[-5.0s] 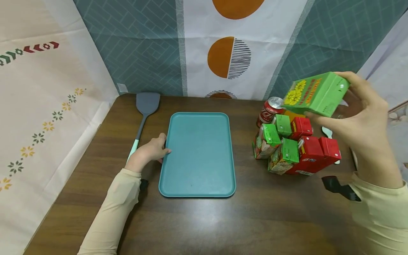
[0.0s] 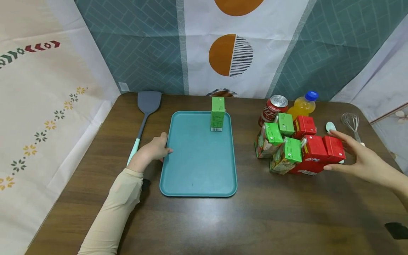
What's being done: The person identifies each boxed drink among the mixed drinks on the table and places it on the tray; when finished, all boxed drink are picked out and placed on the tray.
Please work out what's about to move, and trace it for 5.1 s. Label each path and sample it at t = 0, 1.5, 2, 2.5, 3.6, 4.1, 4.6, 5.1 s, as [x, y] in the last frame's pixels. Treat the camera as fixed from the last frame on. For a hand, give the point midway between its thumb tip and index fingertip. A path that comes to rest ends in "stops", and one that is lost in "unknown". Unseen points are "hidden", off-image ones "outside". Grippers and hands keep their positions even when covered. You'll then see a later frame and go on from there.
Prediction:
red drink carton: [332, 152] [360, 97] [250, 98] [198, 104] [196, 109] stops
right hand: [327, 150] [374, 93] [256, 93] [198, 99] [192, 100] [191, 102] [202, 107] [261, 129]

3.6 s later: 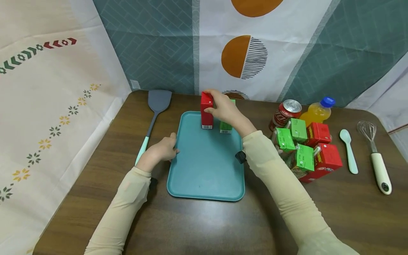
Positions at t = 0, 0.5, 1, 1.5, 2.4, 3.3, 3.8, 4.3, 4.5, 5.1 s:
red drink carton: [324, 161] [324, 161] [324, 161] [324, 161] [324, 161] [339, 179] [328, 185] [256, 143] [230, 125] [190, 117]
right hand: [203, 101] [202, 103] [215, 110] [275, 135] [328, 160] [343, 175] [332, 183] [266, 143] [237, 123] [185, 114]

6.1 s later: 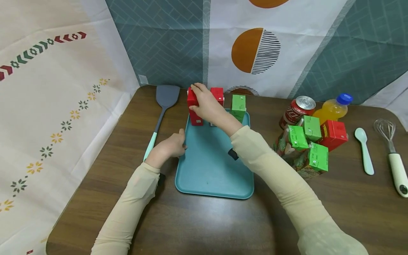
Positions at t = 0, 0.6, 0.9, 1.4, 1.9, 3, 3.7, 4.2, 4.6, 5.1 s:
red drink carton: [194, 107] [203, 104] stops
red drink carton: [333, 135] [333, 135] [333, 135] [333, 135] [337, 132] [359, 126] [356, 108] [246, 114] [212, 121] [195, 129]
right hand: [187, 96] [215, 107] [259, 115] [319, 123] [327, 129] [367, 116] [373, 98] [248, 103] [208, 111] [188, 119]

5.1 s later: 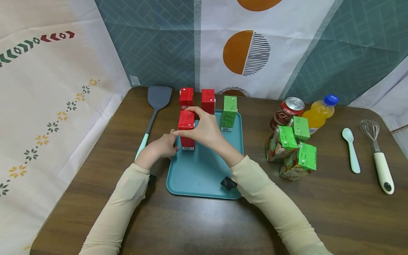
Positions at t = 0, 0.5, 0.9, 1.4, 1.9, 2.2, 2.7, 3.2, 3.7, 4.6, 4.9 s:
green-topped juice carton: [299, 161] [299, 161] [299, 161] [299, 161] [299, 161] [299, 161] [306, 162] [309, 165] [303, 165] [232, 140] [218, 137]
right hand: [179, 120] [178, 121] [186, 122] [244, 134] [294, 149] [304, 157] [302, 157] [309, 163] [303, 165] [229, 135] [214, 131]

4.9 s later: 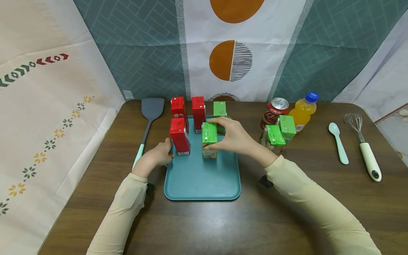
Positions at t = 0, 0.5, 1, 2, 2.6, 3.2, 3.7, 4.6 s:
light green drink carton: [287, 127] [287, 127] [287, 127] [287, 127] [287, 127] [288, 127] [299, 114] [247, 117]
right hand: [205, 135] [197, 131] [203, 128] [269, 126] [286, 124] [285, 126] [302, 108] [248, 114]

